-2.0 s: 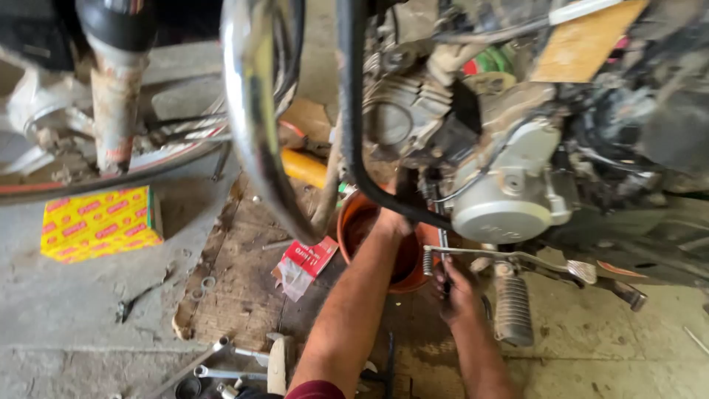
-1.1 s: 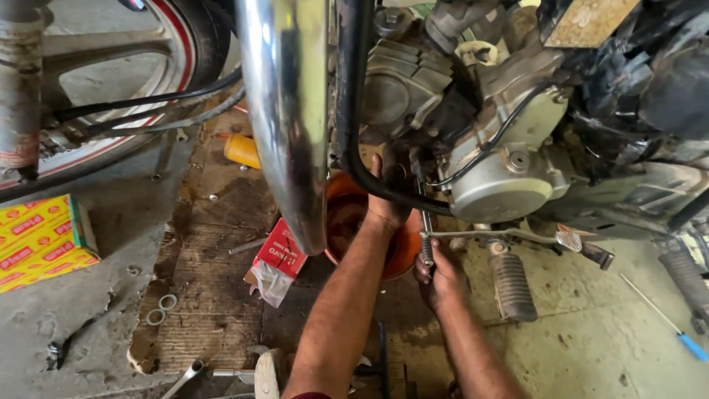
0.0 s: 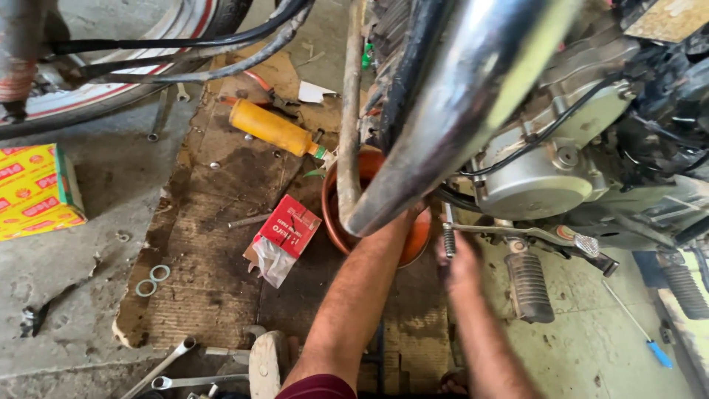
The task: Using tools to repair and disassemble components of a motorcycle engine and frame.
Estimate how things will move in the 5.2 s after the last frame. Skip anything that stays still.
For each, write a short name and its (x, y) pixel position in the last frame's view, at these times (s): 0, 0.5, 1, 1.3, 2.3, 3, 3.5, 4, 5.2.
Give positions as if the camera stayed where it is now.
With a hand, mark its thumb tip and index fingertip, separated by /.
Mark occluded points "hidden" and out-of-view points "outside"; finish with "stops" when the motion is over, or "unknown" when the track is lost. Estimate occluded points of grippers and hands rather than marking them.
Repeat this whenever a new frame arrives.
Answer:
silver double-ended ring spanner: (448, 215) (443, 218) (487, 220) (480, 219) (431, 209) (457, 202) (415, 191) (429, 209) hidden
left hand: (401, 143)/(417, 138) (400, 138)/(426, 141) (404, 140)/(445, 147) (434, 216)/(431, 224) (401, 205)/(403, 211) (448, 232)/(436, 231) (373, 188)/(366, 161) (408, 225)/(407, 215) (309, 222)/(312, 225)
right hand: (452, 230)/(440, 219) (432, 218)/(421, 203) (449, 223)/(451, 205) (456, 226)/(451, 204) (426, 210)/(418, 202) (420, 140)/(406, 139) (434, 141)/(423, 132) (420, 154)/(412, 145) (429, 138)/(429, 132)

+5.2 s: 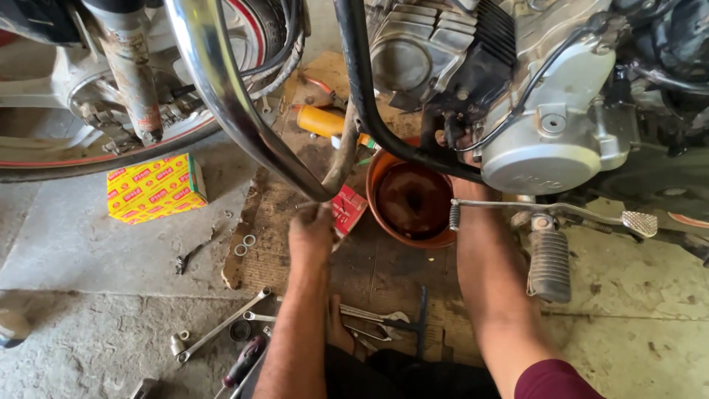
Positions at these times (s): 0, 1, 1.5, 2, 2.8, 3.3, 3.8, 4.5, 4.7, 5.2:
silver double-ended ring spanner: hidden hidden (347, 153) (341, 151) (276, 219) stops
left hand: (328, 202)/(335, 205) (340, 191)/(342, 193) (339, 185)/(341, 187) (337, 185)/(339, 181) (332, 175)/(307, 172) (330, 177)/(303, 172) (334, 174)/(309, 167) (344, 173)/(326, 162) stops
right hand: (463, 116)/(460, 111) (477, 135)/(467, 118) (477, 130)/(474, 111) (467, 123)/(457, 114) (478, 123)/(460, 109) (439, 128)/(450, 112) (468, 120)/(462, 115) (477, 113)/(462, 104) (487, 116)/(470, 105) (498, 119)/(482, 105)

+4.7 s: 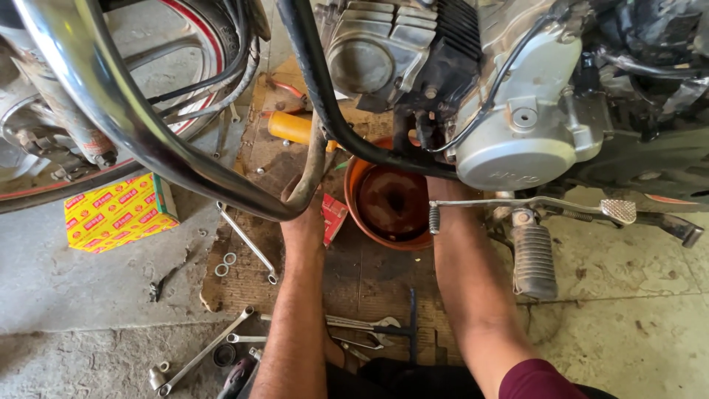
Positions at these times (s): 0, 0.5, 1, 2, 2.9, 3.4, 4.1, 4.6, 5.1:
right hand: (461, 119)/(444, 110) (473, 122)/(456, 109) (468, 117)/(453, 108) (465, 113)/(444, 112) (438, 125)/(431, 118) (434, 128)/(425, 127) (449, 121)/(436, 117) (439, 130)/(430, 124) (442, 194)/(444, 190)

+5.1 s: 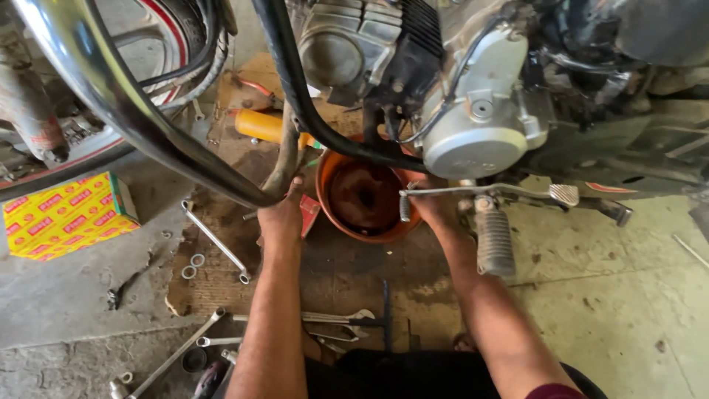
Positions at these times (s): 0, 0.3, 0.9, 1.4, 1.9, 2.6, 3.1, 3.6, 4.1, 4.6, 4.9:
dark blue rag: hidden hidden hidden hidden hidden (335, 283) (392, 281) (331, 280) (377, 289) (357, 271) (327, 273)
blue T-handle socket wrench: (353, 321) (353, 321) (353, 321) (353, 321) (353, 321) (353, 321) hidden hidden hidden hidden (378, 298)
left hand: (299, 180)/(290, 172) (339, 211)/(318, 204) (306, 228)/(296, 225) outside/(246, 374) (221, 395)/(222, 377) (323, 309)/(309, 277) (432, 320)/(405, 277) (305, 253)/(308, 256) (365, 265)/(351, 254) (354, 260)/(331, 245) (323, 252)/(292, 255)
right hand: (415, 185)/(416, 181) (413, 198)/(415, 190) (415, 233)/(420, 230) (405, 255)/(406, 242) (404, 261)/(401, 249) (405, 278)/(387, 247) (392, 257)/(377, 260) (373, 285)/(346, 286) (423, 278)/(379, 260) (380, 318)/(374, 312) (401, 306)/(392, 292)

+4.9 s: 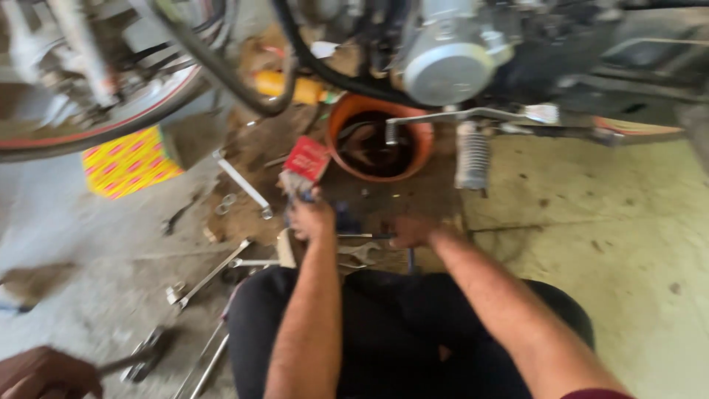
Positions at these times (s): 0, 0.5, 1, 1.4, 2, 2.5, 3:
dark blue rag: (327, 211) (311, 215) stops
blue T-handle socket wrench: (374, 236) (562, 236) (609, 235) (648, 234) (554, 159) (542, 148) (542, 145)
motorcycle side stand: (565, 132) (565, 132) (544, 120) (525, 145) (505, 165) (505, 178) (505, 178)
left hand: (319, 186)/(293, 191) (522, 226)/(528, 204) (590, 161)/(581, 119) (580, 192)/(560, 155) (503, 228)/(517, 195) (414, 145)/(409, 130) (442, 120)/(440, 113)
right hand: (393, 240)/(386, 228) (636, 228)/(584, 241) unknown

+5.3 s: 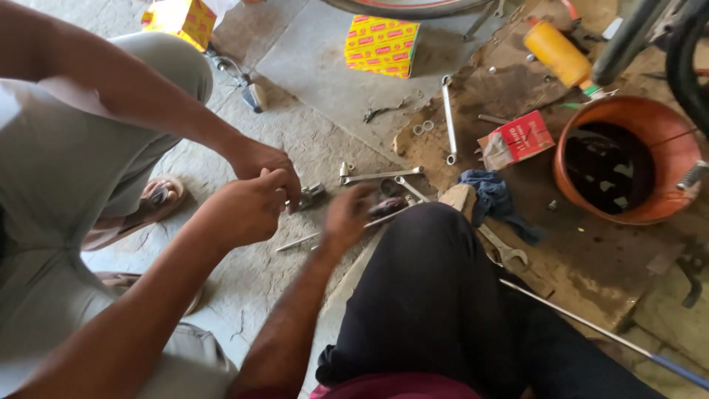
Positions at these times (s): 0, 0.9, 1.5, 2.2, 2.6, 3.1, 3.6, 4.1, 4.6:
blue T-handle socket wrench: hidden (588, 281) (573, 267) (574, 267) (565, 270) (546, 272) (548, 265) stops
screwdriver with black and maroon handle: (385, 207) (385, 207) (385, 207) (376, 178) (381, 170) (385, 180) hidden hidden hidden
left hand: (370, 205)/(375, 189) (363, 230)/(352, 213) (367, 224)/(358, 215) (363, 193)/(361, 191) (374, 191)/(366, 184) (371, 198)/(362, 189) (441, 85)/(433, 71) (472, 51)/(469, 40) (431, 79)/(424, 77)

